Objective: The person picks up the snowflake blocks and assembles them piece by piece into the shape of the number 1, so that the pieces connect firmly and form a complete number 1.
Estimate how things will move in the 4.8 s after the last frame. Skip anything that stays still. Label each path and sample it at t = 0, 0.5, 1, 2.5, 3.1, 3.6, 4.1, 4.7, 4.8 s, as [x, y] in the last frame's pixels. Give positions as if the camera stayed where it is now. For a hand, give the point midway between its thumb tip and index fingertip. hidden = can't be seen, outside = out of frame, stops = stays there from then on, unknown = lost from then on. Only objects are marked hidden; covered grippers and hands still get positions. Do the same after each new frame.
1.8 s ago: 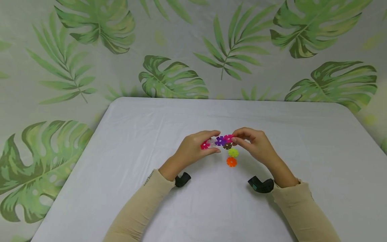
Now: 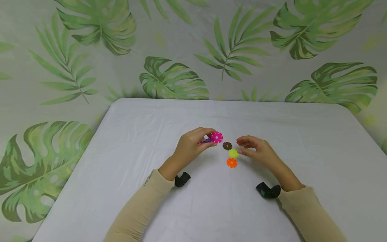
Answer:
yellow snowflake block: [233, 154] [233, 154] [234, 153] [233, 133] [228, 136] [227, 138] stops
right hand: [240, 146] [238, 150] [237, 152] [237, 133] [232, 137] [231, 139] [230, 140] stops

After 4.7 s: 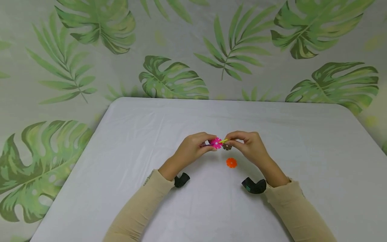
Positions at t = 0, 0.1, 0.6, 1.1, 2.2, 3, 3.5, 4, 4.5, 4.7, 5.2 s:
orange snowflake block: [232, 163] [232, 163] [232, 163] [232, 163] [232, 163] [232, 163] [231, 162] [232, 161] [237, 149] [237, 143] [230, 138]
right hand: [227, 143] [228, 142] [233, 137] [232, 137] [234, 138] [236, 156] [233, 161] [235, 159] [240, 148] [241, 143] [235, 138]

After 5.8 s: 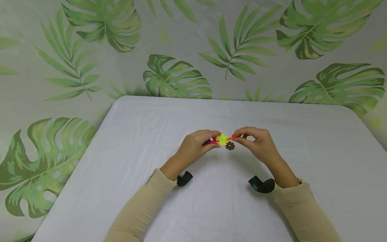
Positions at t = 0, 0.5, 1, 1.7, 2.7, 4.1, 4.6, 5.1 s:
yellow snowflake block: [222, 140] [222, 141] [222, 140] [222, 141] [216, 143] [212, 139] stops
orange snowflake block: [231, 138] [230, 140] [231, 138] [231, 137] [224, 140] [219, 135] stops

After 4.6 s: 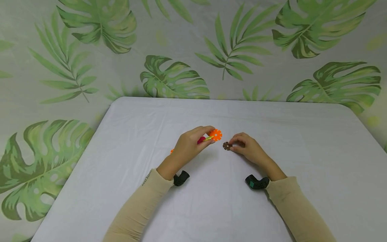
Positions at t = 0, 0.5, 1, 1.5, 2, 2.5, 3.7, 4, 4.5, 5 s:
multicolored snowflake block chain: [201, 140] [202, 140] [202, 141] [203, 141] [203, 142] [204, 144] [212, 151] [214, 160] [223, 160] [227, 156]
yellow snowflake block: [209, 138] [209, 138] [209, 139] [210, 140] [211, 141] [212, 143] [220, 143] [224, 145] [228, 144] [229, 140]
orange snowflake block: [216, 135] [216, 135] [216, 136] [217, 137] [218, 138] [219, 142] [228, 138] [231, 139] [232, 136] [231, 132]
brown snowflake block: [227, 146] [229, 145] [234, 138] [236, 132] [228, 137] [227, 140] [234, 133] [235, 131] [234, 126] [232, 123]
left hand: [217, 136] [217, 136] [217, 137] [218, 138] [219, 140] [221, 143] [225, 143] [226, 146] [228, 144] [229, 139]
right hand: [231, 144] [232, 144] [237, 138] [242, 132] [234, 138] [233, 141] [237, 132] [239, 130] [239, 126] [236, 122]

